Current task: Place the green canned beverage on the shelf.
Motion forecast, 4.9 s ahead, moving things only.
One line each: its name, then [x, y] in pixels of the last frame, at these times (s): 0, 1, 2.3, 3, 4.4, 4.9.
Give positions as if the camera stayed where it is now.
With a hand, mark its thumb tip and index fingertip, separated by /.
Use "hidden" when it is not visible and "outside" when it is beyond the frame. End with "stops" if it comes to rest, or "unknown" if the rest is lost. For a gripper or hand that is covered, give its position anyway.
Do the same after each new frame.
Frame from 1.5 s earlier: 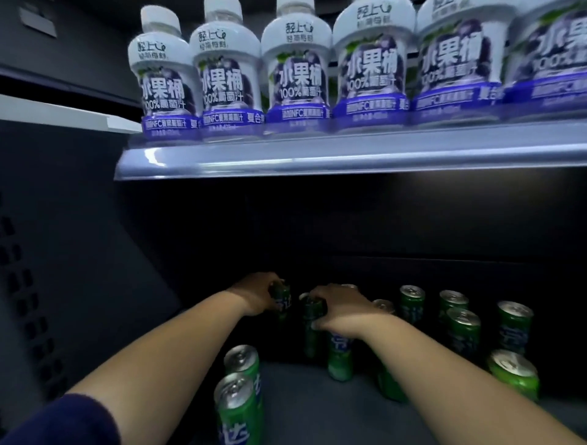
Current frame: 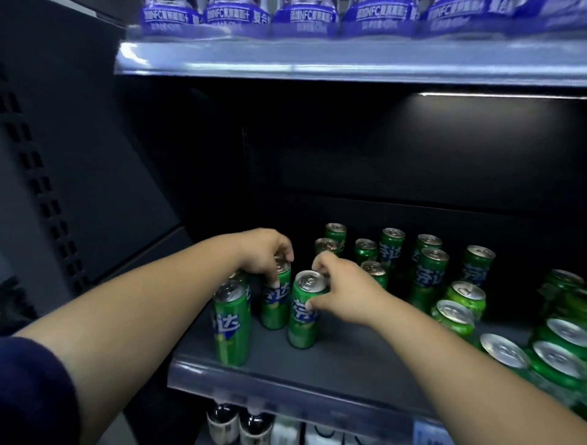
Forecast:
tall green Fanta can: [276, 295] [264, 280] [269, 280] stops
tall green Fanta can: [305, 309] [266, 330] stops
tall green Fanta can: [327, 248] [327, 248] [327, 248] [327, 248] [317, 263] [309, 291]
tall green Fanta can: [336, 235] [336, 235] [336, 235] [336, 235] [337, 239] [343, 292]
left hand: [277, 285]/[290, 258] [265, 268]/[275, 267] [238, 266]/[250, 273] [272, 254]/[282, 254] [315, 261]/[317, 243] [316, 282]/[313, 258]
right hand: [305, 305]/[315, 273] [260, 316]/[273, 307] [261, 319]/[272, 304] [305, 316]/[314, 293] [338, 244]/[339, 229] [345, 283]/[354, 263]

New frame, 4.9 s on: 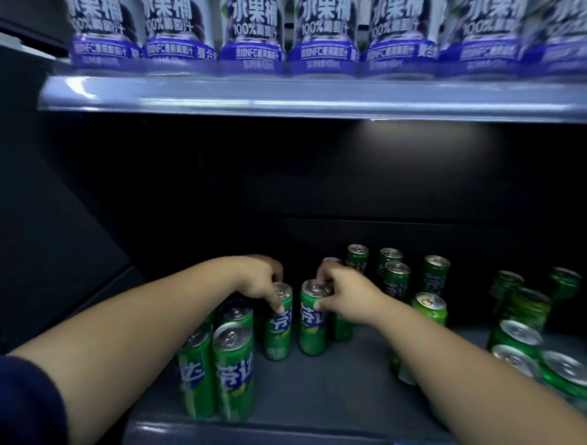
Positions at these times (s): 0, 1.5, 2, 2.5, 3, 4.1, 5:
tall green Fanta can: [279, 321] [270, 317] [267, 316] [273, 316] stops
tall green Fanta can: [314, 317] [268, 375] stops
tall green Fanta can: [395, 280] [395, 280] [395, 280] [395, 280] [391, 287] [378, 290] [318, 287]
tall green Fanta can: [435, 275] [435, 275] [435, 275] [435, 275] [439, 276] [427, 281] [357, 310]
left hand: [285, 311]/[281, 284] [281, 298]/[282, 306] [276, 299]/[283, 307] [351, 286]/[355, 282] [401, 284]/[409, 257] [400, 289]/[399, 261] [330, 269]/[336, 240]
right hand: [315, 307]/[322, 286] [262, 365]/[276, 350] [269, 362]/[278, 344] [378, 310]/[382, 289] [444, 289]/[435, 264] [433, 281]/[422, 263] [361, 291]/[356, 262]

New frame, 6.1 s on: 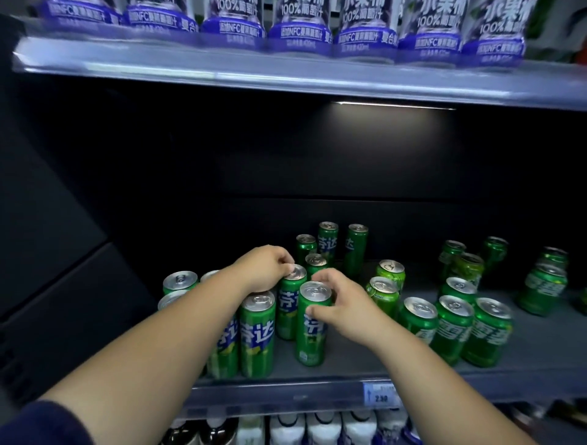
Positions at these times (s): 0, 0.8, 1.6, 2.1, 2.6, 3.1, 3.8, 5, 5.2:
tall green Fanta can: [291, 301] [284, 284] [285, 283] [285, 283] [285, 282] [290, 300] stops
tall green Fanta can: [313, 323] [287, 333] stops
short green Sprite can: [417, 321] [417, 321] [417, 321] [417, 321] [417, 321] [417, 321] [417, 353] [423, 350] [433, 348]
short green Sprite can: [487, 332] [487, 332] [487, 332] [487, 332] [487, 332] [487, 332] [479, 335] [468, 332] [476, 334]
left hand: [294, 266]/[294, 267] [285, 267]/[287, 273] [282, 266]/[286, 276] [285, 268]/[285, 276] [284, 268]/[284, 277] [302, 263]/[302, 257] [466, 334]/[453, 286] [484, 333]/[441, 303] [499, 337]/[450, 303]
right hand: [305, 312]/[310, 283] [283, 324]/[293, 299] [280, 323]/[294, 303] [278, 325]/[294, 301] [281, 325]/[289, 300] [292, 320]/[309, 281] [467, 336]/[464, 292] [469, 337]/[465, 299] [475, 336]/[471, 297]

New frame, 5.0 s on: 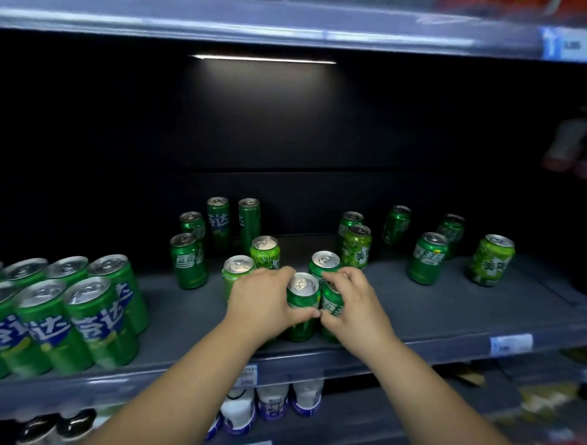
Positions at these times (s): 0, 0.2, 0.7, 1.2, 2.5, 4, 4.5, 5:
tall green Fanta can: [218, 223] [218, 223] [218, 223] [218, 223] [221, 213] [223, 207] [179, 254] [156, 288]
tall green Fanta can: [249, 223] [249, 223] [249, 223] [249, 223] [251, 218] [253, 195] [213, 260] [174, 312]
short green Sprite can: [266, 330] [274, 328] [361, 322] [379, 318] hidden [373, 300] stops
short green Sprite can: [302, 306] [310, 307] [398, 300] [415, 296] hidden hidden hidden [405, 294]
short green Sprite can: [332, 307] [341, 308] [425, 302] [443, 300] hidden hidden hidden hidden
left hand: [320, 311]/[291, 281] [331, 314]/[301, 280] [421, 306]/[384, 271] [437, 297]/[396, 255] [228, 215]/[226, 208] [222, 192]/[231, 163] [176, 237]/[190, 207] [143, 280]/[159, 249]
right hand: [319, 313]/[323, 274] [325, 312]/[328, 272] [406, 303]/[405, 264] [425, 297]/[421, 261] [257, 218]/[257, 206] [249, 177]/[241, 143] [207, 240]/[193, 203] [167, 297]/[148, 258]

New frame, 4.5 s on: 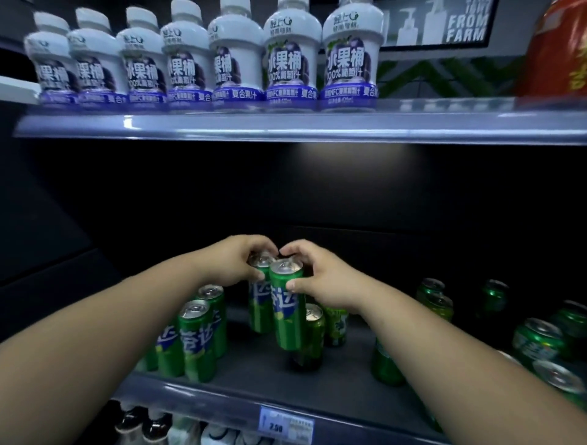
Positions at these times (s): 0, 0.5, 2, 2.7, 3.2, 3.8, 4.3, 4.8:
tall green Fanta can: [261, 294] [231, 319] [240, 300] [237, 300] [239, 308] [241, 319] stops
tall green Fanta can: [288, 304] [243, 343] [232, 347] [223, 345] stops
short green Sprite can: [451, 386] [451, 386] [451, 386] [451, 386] [451, 386] [451, 386] [442, 386] [403, 378]
short green Sprite can: [387, 363] [387, 363] [387, 363] [387, 363] [387, 363] [387, 363] [389, 351] [361, 366]
left hand: [263, 279]/[277, 255] [232, 311]/[248, 287] [240, 286]/[236, 297] [241, 286]/[240, 292] [276, 294]/[278, 283] [393, 398]/[382, 357] [404, 375]/[381, 335] [376, 395]/[353, 347]
right hand: [287, 285]/[281, 252] [247, 329]/[240, 292] [229, 379]/[244, 354] [215, 374]/[238, 347] [273, 369]/[284, 346] [418, 422]/[425, 405] [452, 416]/[461, 380] [402, 406]/[408, 369]

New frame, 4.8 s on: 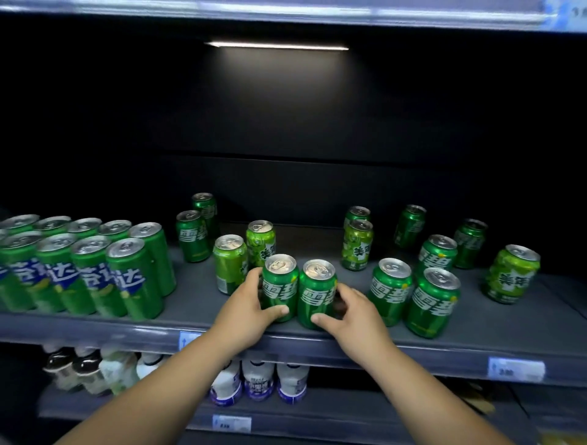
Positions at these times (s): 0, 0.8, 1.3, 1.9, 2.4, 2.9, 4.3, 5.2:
short green Sprite can: [316, 294] [271, 293] stops
short green Sprite can: [280, 287] [232, 290] [234, 291] [233, 292] [231, 292] [232, 290] hidden hidden
lime green Mirinda can: [231, 263] [231, 263] [231, 263] [231, 263] [231, 263] [232, 247] [541, 269] [510, 300]
lime green Mirinda can: [261, 242] [261, 242] [261, 242] [261, 242] [261, 242] [262, 242] [585, 276] [549, 312]
left hand: [289, 309]/[272, 271] [237, 314]/[232, 272] [234, 321]/[233, 282] [236, 328]/[233, 284] [227, 304]/[222, 271] [237, 245]/[233, 226] [574, 260]/[570, 234] [552, 337]/[509, 286]
right hand: [312, 316]/[322, 286] [263, 318]/[278, 282] [265, 318]/[280, 283] [261, 324]/[277, 281] [272, 285]/[277, 277] [255, 250]/[257, 221] outside [561, 347]/[564, 307]

